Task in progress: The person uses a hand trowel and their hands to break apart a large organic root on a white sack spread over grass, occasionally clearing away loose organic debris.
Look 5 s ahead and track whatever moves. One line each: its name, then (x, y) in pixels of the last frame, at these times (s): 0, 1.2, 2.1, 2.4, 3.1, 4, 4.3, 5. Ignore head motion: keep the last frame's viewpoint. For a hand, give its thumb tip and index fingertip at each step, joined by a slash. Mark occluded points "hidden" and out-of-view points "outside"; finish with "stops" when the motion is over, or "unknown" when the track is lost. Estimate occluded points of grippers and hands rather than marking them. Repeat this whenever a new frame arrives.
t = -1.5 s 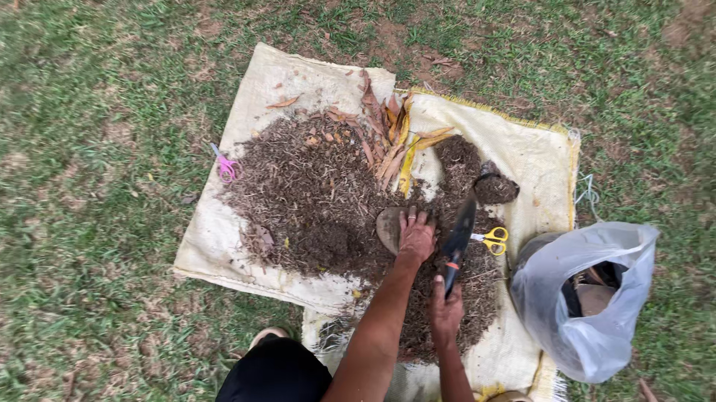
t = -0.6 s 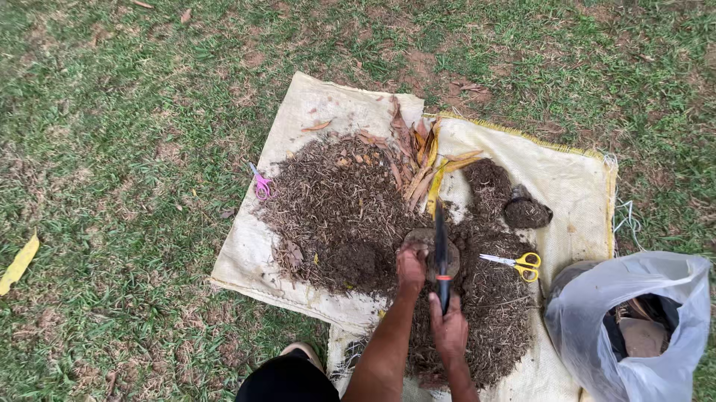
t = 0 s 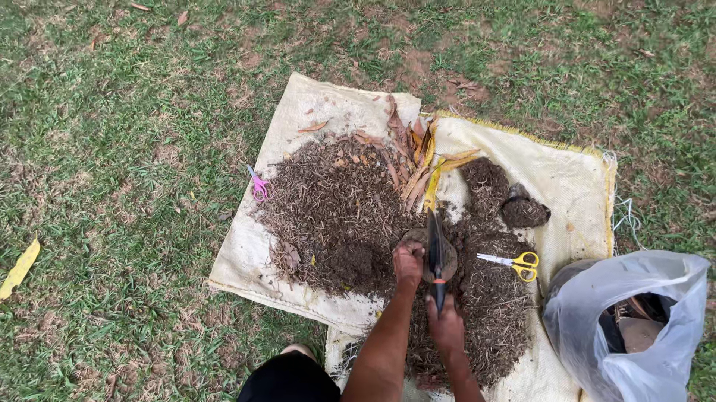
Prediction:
black hand trowel with orange collar: (436, 255) (439, 258) (435, 259) (422, 255) (448, 255) (446, 241) (440, 258) (458, 244)
large dark brown root clump: (354, 264) (354, 264) (367, 262) (385, 265) (419, 251) (419, 245) (417, 248) (423, 245)
left hand: (422, 250)/(424, 244) (422, 250)/(427, 245) (364, 253)/(347, 232) (377, 266)/(358, 247) (412, 255)/(392, 233) (412, 249)/(387, 230) (410, 248)/(385, 229) (409, 251)/(392, 235)
right hand: (435, 294)/(444, 297) (431, 296)/(443, 296) (414, 298)/(424, 302) (412, 301)/(420, 301) (442, 303)/(451, 303) (441, 289)/(449, 291) (434, 297)/(450, 291) (445, 289)/(458, 285)

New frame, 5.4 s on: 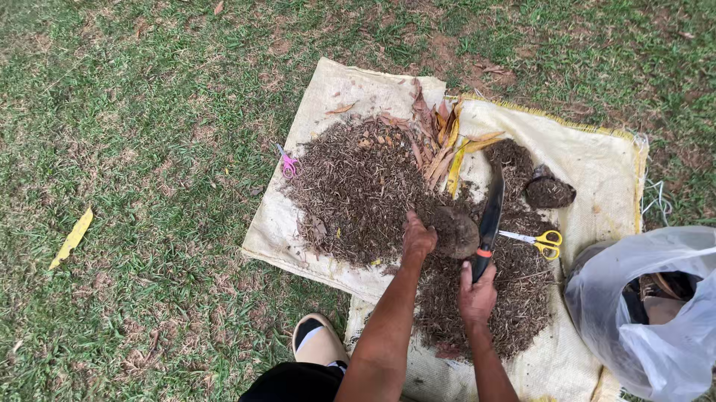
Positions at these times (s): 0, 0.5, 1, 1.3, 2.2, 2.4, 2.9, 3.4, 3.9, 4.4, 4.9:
black hand trowel with orange collar: (489, 223) (483, 208) (472, 223) (452, 242) (458, 239) (459, 234) (476, 228) (463, 238) (457, 242) (475, 229) (484, 225)
large dark brown root clump: (440, 223) (428, 218) (429, 220) (424, 219) (426, 223) (411, 224) (386, 238) stops
left hand: (430, 232)/(414, 215) (424, 228)/(410, 215) (424, 226)/(414, 214) (424, 227)/(397, 215) (425, 229)/(397, 221) (413, 227)/(393, 226) (423, 237)/(409, 223) (431, 239)/(441, 230) (441, 246)/(447, 222) (442, 244)/(450, 232) (442, 240)/(445, 238)
right hand: (467, 265)/(478, 270) (463, 260)/(474, 255) (452, 271)/(459, 268) (441, 284)/(452, 281) (450, 278)/(465, 276) (449, 283)/(460, 284) (453, 275)/(463, 278) (447, 286)/(460, 287) (441, 290)/(455, 289) (454, 279)/(463, 283) (457, 274)/(467, 277)

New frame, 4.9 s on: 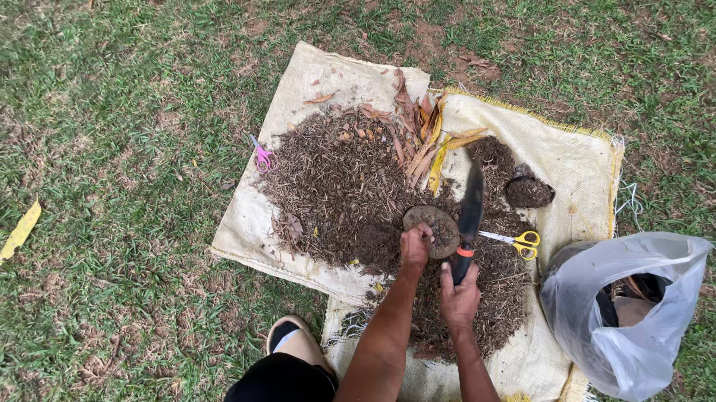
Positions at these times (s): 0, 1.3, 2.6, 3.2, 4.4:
black hand trowel with orange collar: (470, 221) (457, 228) (445, 230) (447, 232) (435, 231)
left hand: (427, 235)/(430, 232) (417, 218)/(423, 214) (420, 228)/(425, 221) (436, 239)/(433, 218) (419, 236)/(427, 230)
right hand: (443, 269)/(452, 272) (438, 272)/(443, 273) (425, 279)/(429, 282) (431, 273)/(440, 278) (420, 275)/(428, 277)

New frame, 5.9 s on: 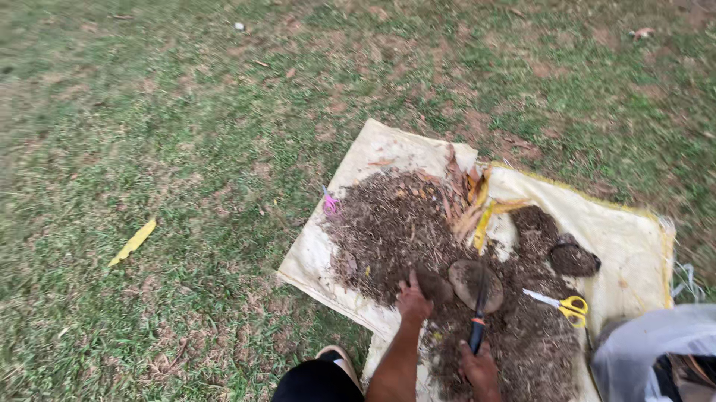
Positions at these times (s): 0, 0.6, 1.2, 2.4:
black hand trowel with orange collar: (481, 299) (486, 272) (480, 276) (496, 263)
large dark brown root clump: (431, 288) (434, 264) (457, 252) (448, 250)
left hand: (432, 303)/(408, 269) (441, 269)/(417, 253) (462, 254)/(437, 237) (454, 255)/(424, 245)
right hand: (461, 339)/(471, 347) (461, 299)/(466, 309) (461, 325)/(471, 325) (463, 310)/(474, 316)

